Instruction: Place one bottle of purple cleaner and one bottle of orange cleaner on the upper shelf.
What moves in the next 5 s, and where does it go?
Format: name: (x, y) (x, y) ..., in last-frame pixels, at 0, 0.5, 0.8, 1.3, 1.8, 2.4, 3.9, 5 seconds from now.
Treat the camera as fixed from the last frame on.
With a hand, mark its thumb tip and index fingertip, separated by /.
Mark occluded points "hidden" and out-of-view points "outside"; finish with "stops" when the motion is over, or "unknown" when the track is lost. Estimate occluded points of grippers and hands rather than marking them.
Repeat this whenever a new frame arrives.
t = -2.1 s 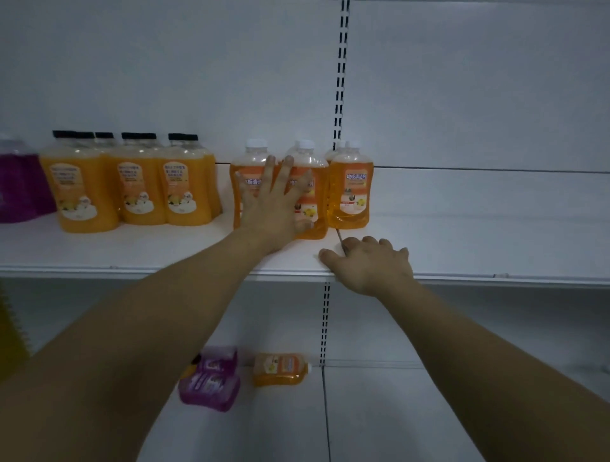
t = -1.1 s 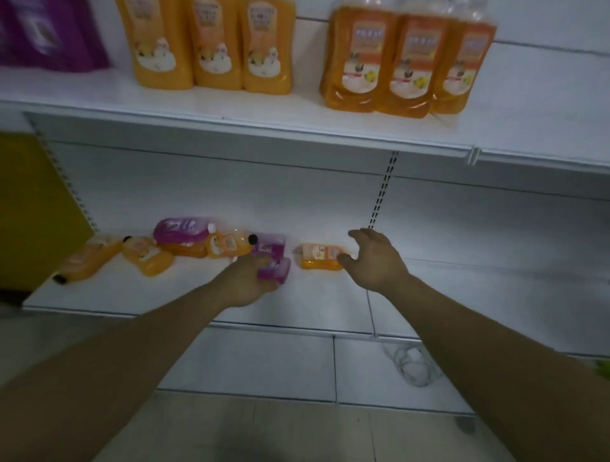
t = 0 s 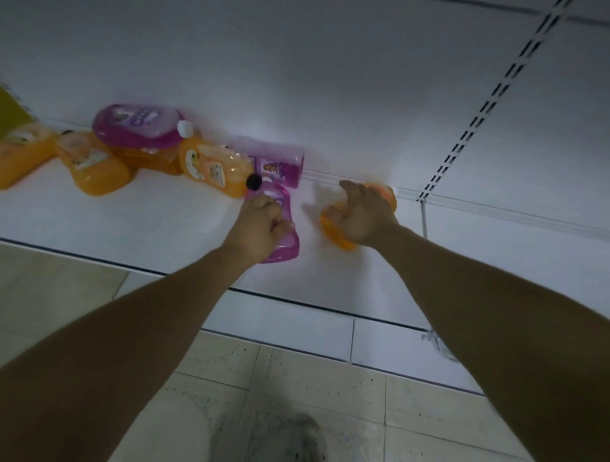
purple cleaner bottle with white cap: (275, 225) (275, 245) (270, 253) hidden hidden hidden hidden hidden
orange cleaner bottle with white cap: (356, 215) (365, 252) (370, 261) (550, 290) hidden hidden hidden hidden
left hand: (288, 220)/(280, 225) (294, 258)/(271, 245) (286, 280)/(277, 257) unknown
right hand: (327, 205)/(341, 189) (340, 261)/(379, 243) (341, 277)/(386, 251) unknown

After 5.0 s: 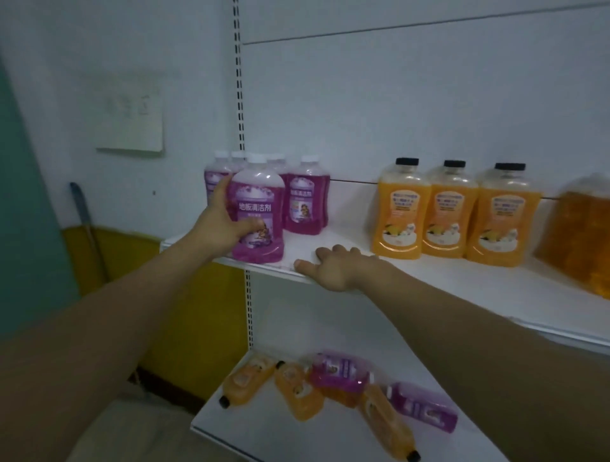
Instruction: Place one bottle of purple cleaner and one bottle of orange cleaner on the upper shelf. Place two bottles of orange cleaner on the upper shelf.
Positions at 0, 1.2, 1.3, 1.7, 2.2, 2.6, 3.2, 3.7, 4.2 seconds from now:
purple cleaner bottle with white cap: (256, 211) (248, 199) (250, 198) (258, 198) stops
left hand: (265, 220)/(242, 176) (251, 220)/(229, 166) (252, 219)/(231, 166) (259, 220)/(238, 167) (253, 211)/(241, 171) (270, 220)/(255, 171) (237, 229)/(238, 205) (189, 337)/(209, 301) (214, 399)/(218, 388)
right hand: (294, 261)/(318, 248) (248, 243)/(285, 237) (248, 243)/(284, 237) (249, 244)/(284, 237) (249, 244)/(284, 237) (250, 244)/(285, 236) (250, 241)/(282, 240) (219, 310)/(249, 277) (266, 384)/(282, 372)

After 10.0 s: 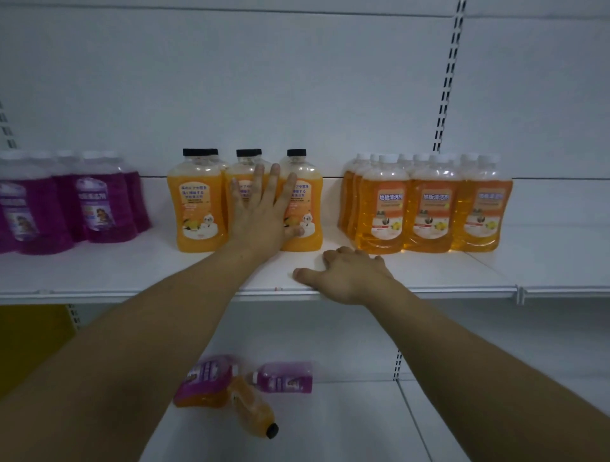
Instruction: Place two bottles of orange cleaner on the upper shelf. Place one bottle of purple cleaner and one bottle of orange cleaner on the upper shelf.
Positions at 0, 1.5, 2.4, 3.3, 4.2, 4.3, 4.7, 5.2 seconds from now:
purple cleaner bottle with white cap: (206, 375) (206, 375) (206, 375) outside (189, 369) (212, 340) (321, 246) (294, 226)
orange cleaner bottle with black cap: (252, 407) (252, 407) (246, 402) (251, 415) (300, 370) (332, 345) (441, 266) (422, 225)
left hand: (306, 222)/(291, 165) (200, 399)/(195, 337) (203, 414)/(193, 392) outside (164, 438)/(149, 377) (193, 406)/(178, 338) (338, 278)/(298, 231) (313, 248)/(279, 214)
right hand: (295, 269)/(326, 257) (286, 349)/(310, 291) (240, 433)/(252, 406) (238, 421)/(248, 388) (311, 334)/(339, 284) (354, 306)/(384, 258) (490, 215)/(499, 182) (451, 188)/(462, 164)

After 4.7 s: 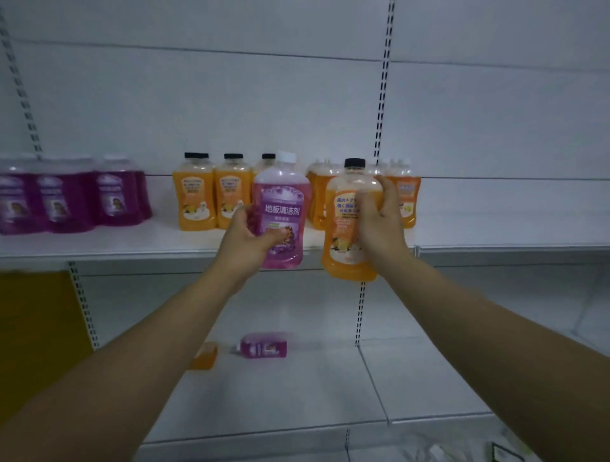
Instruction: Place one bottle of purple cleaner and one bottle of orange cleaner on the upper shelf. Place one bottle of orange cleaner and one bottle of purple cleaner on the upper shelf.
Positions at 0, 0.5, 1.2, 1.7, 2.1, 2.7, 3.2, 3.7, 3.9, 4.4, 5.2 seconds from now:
purple cleaner bottle with white cap: (280, 213) (274, 204) (134, 200) (117, 199) (112, 200) (23, 203) outside (17, 202) (50, 202) (108, 197) (112, 201)
orange cleaner bottle with black cap: (352, 223) (355, 204) (217, 199) (193, 197) (190, 196) (195, 199) stops
left hand: (287, 226)/(265, 202) (277, 218)/(255, 197) (143, 215)/(128, 193) (125, 212)/(111, 190) (118, 215)/(106, 192) (25, 219)/(20, 193) outside (11, 223)/outside (44, 221)/(16, 160) (99, 212)/(80, 161) (61, 235)/(71, 207)
right hand: (366, 188)/(376, 171) (363, 178)/(373, 164) (210, 190)/(235, 163) (183, 199)/(210, 181) (181, 201)/(209, 177) (69, 240)/(112, 234) (9, 244)/(69, 231) (37, 243)/(99, 232) (70, 240)/(129, 232) (81, 243)/(131, 234) (81, 243)/(129, 239)

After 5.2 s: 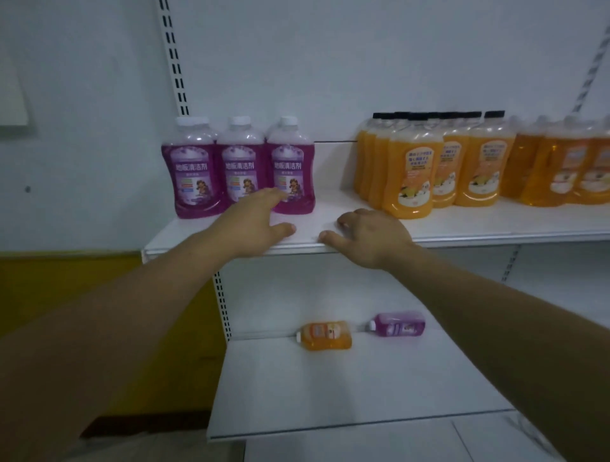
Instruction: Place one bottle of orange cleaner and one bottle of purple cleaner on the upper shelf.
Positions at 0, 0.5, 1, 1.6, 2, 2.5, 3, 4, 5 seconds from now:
orange cleaner bottle with white cap: (325, 335) (325, 335) (325, 335) (326, 337) (323, 338) (337, 361) (376, 370) (414, 256) (254, 199)
purple cleaner bottle with white cap: (397, 325) (397, 325) (397, 325) (391, 325) (386, 328) (396, 346) (413, 350) (510, 239) (379, 187)
left hand: (297, 222)/(288, 186) (375, 368)/(358, 328) (380, 391)/(359, 368) (348, 346)/(320, 335) (347, 334)/(331, 328) (358, 360)/(321, 364) (384, 370)/(381, 367) (488, 282)/(432, 244) (287, 201)/(248, 179)
right hand: (319, 231)/(340, 222) (420, 333)/(415, 288) (419, 337)/(424, 320) (385, 336)/(388, 328) (381, 336)/(382, 320) (391, 350)/(392, 333) (417, 352)/(420, 329) (603, 236)/(600, 187) (390, 175)/(411, 146)

